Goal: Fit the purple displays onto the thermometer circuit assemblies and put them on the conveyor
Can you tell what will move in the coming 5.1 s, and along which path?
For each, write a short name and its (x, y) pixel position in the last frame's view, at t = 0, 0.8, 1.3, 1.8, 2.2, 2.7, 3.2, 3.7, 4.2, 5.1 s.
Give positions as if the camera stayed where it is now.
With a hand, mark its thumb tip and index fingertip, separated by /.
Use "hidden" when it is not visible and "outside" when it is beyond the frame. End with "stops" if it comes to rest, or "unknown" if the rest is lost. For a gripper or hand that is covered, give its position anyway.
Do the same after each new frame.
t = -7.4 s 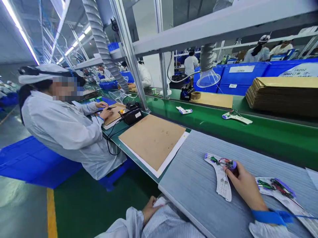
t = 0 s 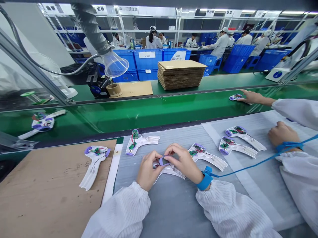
white and purple thermometer assembly: (164, 167) (160, 165) (155, 165) (153, 165) (153, 162) (153, 159) (152, 161) (154, 171) (167, 177) (255, 121)
white and purple thermometer assembly: (41, 126) (41, 126) (41, 126) (41, 126) (41, 126) (41, 126) (41, 126) (41, 126) (41, 126) (135, 104)
left hand: (166, 163)/(162, 161) (164, 162)/(160, 158) (161, 161)/(156, 157) (160, 158)/(154, 156) (155, 161)/(155, 155) (162, 162)/(155, 146) (162, 163)/(158, 150) (165, 168)/(166, 160) (175, 183)/(166, 175) (132, 116)/(127, 113)
right hand: (166, 156)/(166, 157) (164, 156)/(165, 157) (163, 159)/(163, 161) (164, 156)/(162, 158) (157, 161)/(162, 148) (159, 165)/(161, 150) (156, 167)/(161, 149) (162, 177)/(160, 155) (173, 179)/(166, 169) (247, 119)/(248, 117)

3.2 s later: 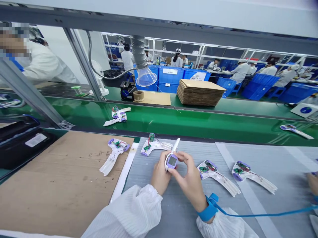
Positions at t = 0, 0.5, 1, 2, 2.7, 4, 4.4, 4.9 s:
white and purple thermometer assembly: (172, 159) (174, 167) (185, 176) (276, 149) (289, 170) hidden hidden hidden
white and purple thermometer assembly: (118, 119) (118, 119) (118, 119) (162, 110) (177, 191) (173, 166) stops
left hand: (175, 167)/(173, 154) (179, 170)/(180, 164) (188, 186)/(179, 178) (155, 119)/(150, 116) (174, 182)/(174, 171) (173, 170)/(172, 164) (175, 173)/(175, 166) (175, 173)/(174, 168)
right hand: (171, 168)/(178, 153) (176, 178)/(177, 157) (188, 181)/(182, 171) (268, 145)/(269, 144) (180, 175)/(171, 167) (177, 167)/(175, 163) (178, 163)/(178, 164) (178, 164)/(175, 165)

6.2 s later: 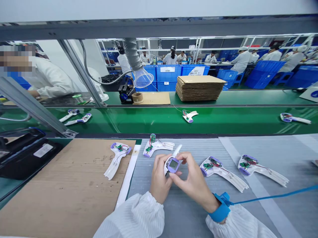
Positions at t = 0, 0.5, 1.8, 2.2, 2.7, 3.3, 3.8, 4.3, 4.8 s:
white and purple thermometer assembly: (172, 164) (172, 163) (264, 144) (274, 155) stops
white and purple thermometer assembly: (189, 116) (189, 116) (217, 107) (215, 143) (166, 179) (171, 167) (172, 165) (176, 169) (169, 161)
left hand: (178, 170)/(173, 156) (179, 170)/(173, 157) (215, 109)/(210, 107) (202, 151)/(194, 137) (171, 167)/(171, 162) (173, 169)/(173, 161) (173, 169)/(174, 161) (177, 174)/(178, 165) (169, 166)/(168, 156)
right hand: (176, 172)/(177, 161) (174, 173)/(177, 162) (276, 143)/(279, 137) (220, 141)/(217, 132) (179, 169)/(175, 166) (178, 167)/(173, 162) (180, 166)/(178, 163) (181, 163)/(180, 165) (173, 165)/(179, 155)

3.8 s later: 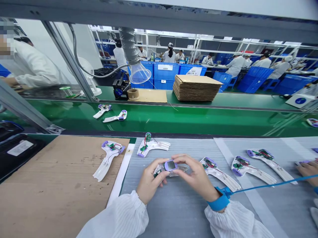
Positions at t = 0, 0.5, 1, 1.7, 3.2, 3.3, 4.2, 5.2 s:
white and purple thermometer assembly: (169, 168) (174, 173) (167, 164) (164, 173) (226, 163) (230, 159) hidden (285, 149)
white and purple thermometer assembly: (118, 117) (118, 117) (118, 117) (118, 117) (118, 117) (118, 117) (175, 115) (172, 169)
left hand: (169, 171)/(169, 162) (172, 176)/(174, 166) (164, 167)/(164, 157) (171, 172)/(166, 158) (197, 173)/(192, 168) (201, 171)/(195, 166) (181, 120)/(180, 112) (173, 164)/(173, 162)
right hand: (176, 168)/(174, 164) (178, 165)/(176, 167) (169, 167)/(175, 156) (167, 176)/(171, 164) (197, 167)/(196, 170) (203, 167)/(201, 166) unknown

